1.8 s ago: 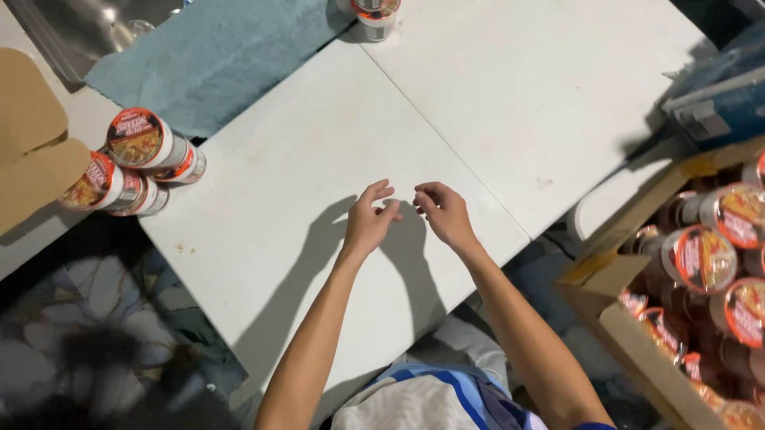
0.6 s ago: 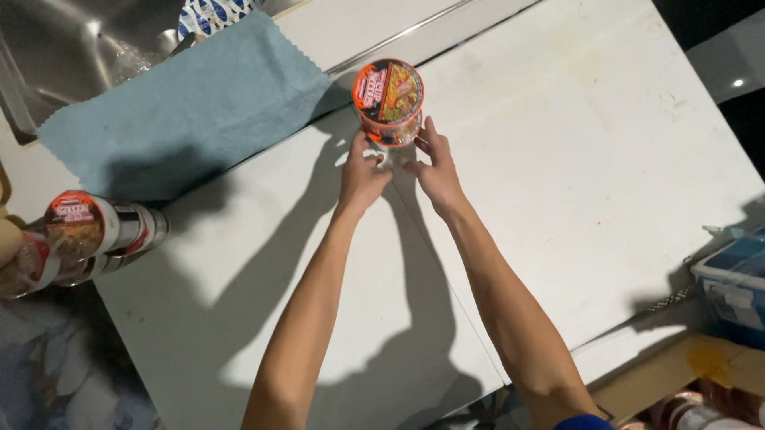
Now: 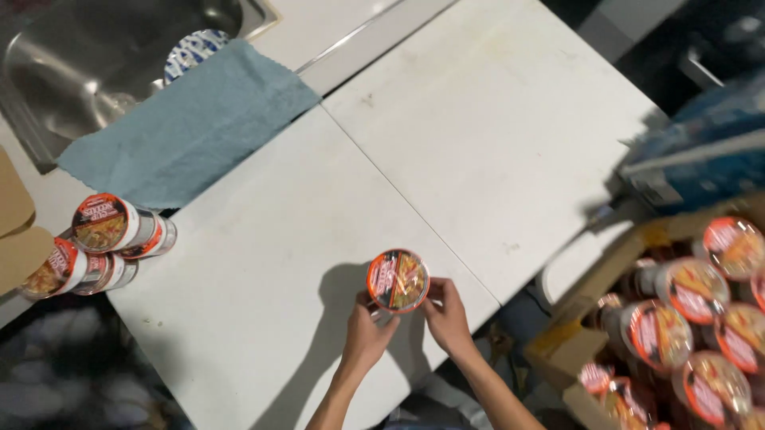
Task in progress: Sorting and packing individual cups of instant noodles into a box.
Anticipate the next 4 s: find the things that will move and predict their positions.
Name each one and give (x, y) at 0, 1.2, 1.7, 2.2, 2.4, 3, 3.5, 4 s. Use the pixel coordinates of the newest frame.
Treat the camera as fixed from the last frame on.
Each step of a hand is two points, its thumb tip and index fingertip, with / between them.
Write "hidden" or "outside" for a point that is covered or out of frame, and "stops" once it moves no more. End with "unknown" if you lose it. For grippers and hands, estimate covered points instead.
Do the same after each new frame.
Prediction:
orange-rimmed noodle cup: (398, 281) outside outside outside outside outside stops
orange-rimmed noodle cup: (394, 312) (400, 348) (400, 348) (400, 348) (400, 348) (400, 348) (400, 348) (425, 357)
left hand: (397, 316)/(378, 290) outside outside outside outside (592, 340)/(586, 297) (374, 329)/(358, 302) (395, 351)/(399, 331)
right hand: (422, 296)/(427, 283) outside outside outside outside outside (433, 364)/(441, 334) (450, 389)/(458, 350)

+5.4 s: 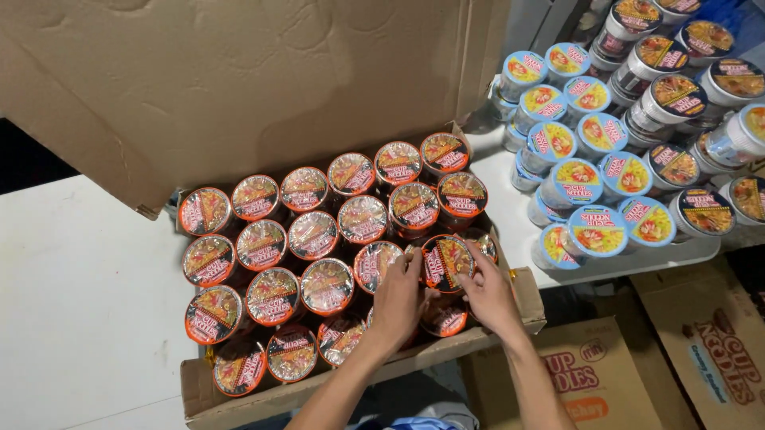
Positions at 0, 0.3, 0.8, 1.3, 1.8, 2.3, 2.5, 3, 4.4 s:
orange-rimmed noodle cup: (448, 263) (440, 258) (435, 255) (431, 255) (429, 263) stops
left hand: (436, 294)/(417, 247) (427, 287)/(414, 247) (413, 282)/(410, 253) (412, 288)/(402, 252) (334, 345)/(319, 315) outside outside outside outside
right hand: (460, 277)/(468, 241) (452, 270)/(457, 236) (446, 268)/(454, 236) (458, 271)/(481, 237) (394, 301)/(396, 278) outside outside outside outside

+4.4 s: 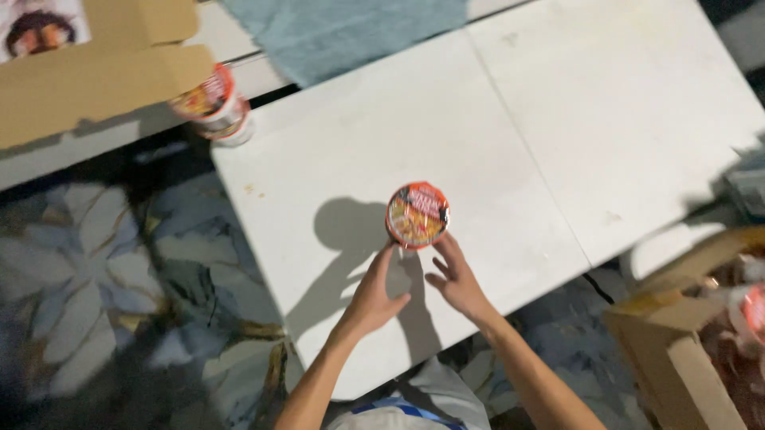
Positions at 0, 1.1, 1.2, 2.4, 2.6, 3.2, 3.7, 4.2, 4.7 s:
orange-rimmed noodle cup: (417, 215) (700, 409) outside outside outside outside stops
orange-rimmed noodle cup: (277, 112) (277, 112) (277, 112) (277, 112) (277, 112) (277, 112) (277, 112) (418, 281) (427, 293)
left hand: (409, 297)/(388, 239) (619, 427)/(625, 339) outside/(704, 406) outside outside outside outside (474, 325)/(483, 307) (426, 310)/(423, 285)
right hand: (427, 279)/(434, 229) outside/(704, 405) outside outside outside outside outside (523, 361)/(525, 339) (476, 333)/(495, 307)

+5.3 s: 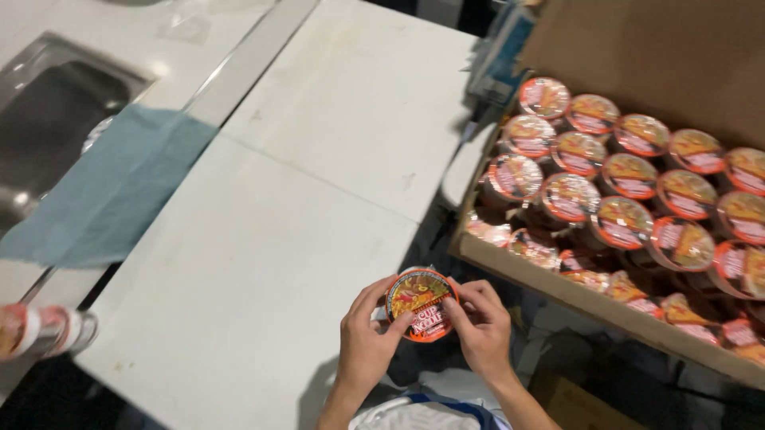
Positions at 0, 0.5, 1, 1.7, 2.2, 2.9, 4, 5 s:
orange-rimmed noodle cup: (422, 305) (535, 218) (505, 221) (491, 224) stops
orange-rimmed noodle cup: (18, 331) (18, 331) (18, 331) (18, 331) (18, 331) (18, 331) (188, 323) (279, 339)
left hand: (409, 315)/(396, 277) (504, 218)/(497, 189) (483, 220)/(486, 204) (401, 251)/(401, 238) (230, 344)/(224, 332) (101, 358)/(45, 360) (226, 382)/(193, 354) (273, 357)/(264, 318)
right hand: (447, 302)/(445, 287) (541, 234)/(551, 211) (519, 233)/(512, 236) (484, 246)/(488, 251) (291, 319)/(298, 321) (140, 345)/(136, 331) (228, 367)/(217, 318) (302, 358)/(312, 326)

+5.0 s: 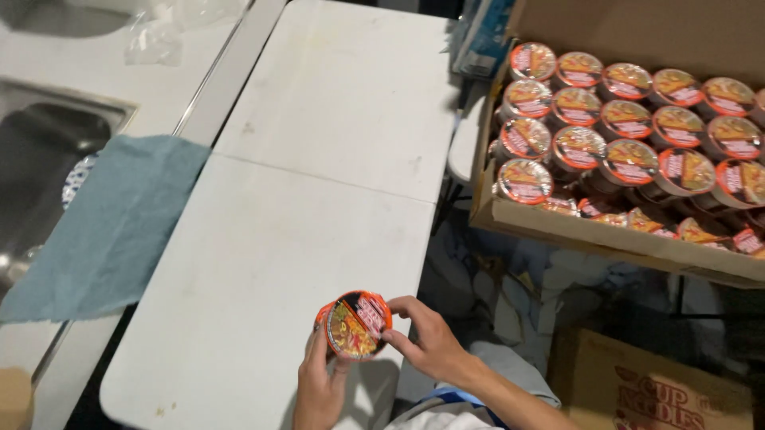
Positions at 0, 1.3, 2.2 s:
orange-rimmed noodle cup: (357, 324) (638, 209) (622, 198)
left hand: (350, 346)/(327, 312) (608, 189)/(612, 178) (586, 198)/(600, 163)
right hand: (383, 338)/(384, 305) (677, 213)/(681, 225) (655, 190)/(659, 202)

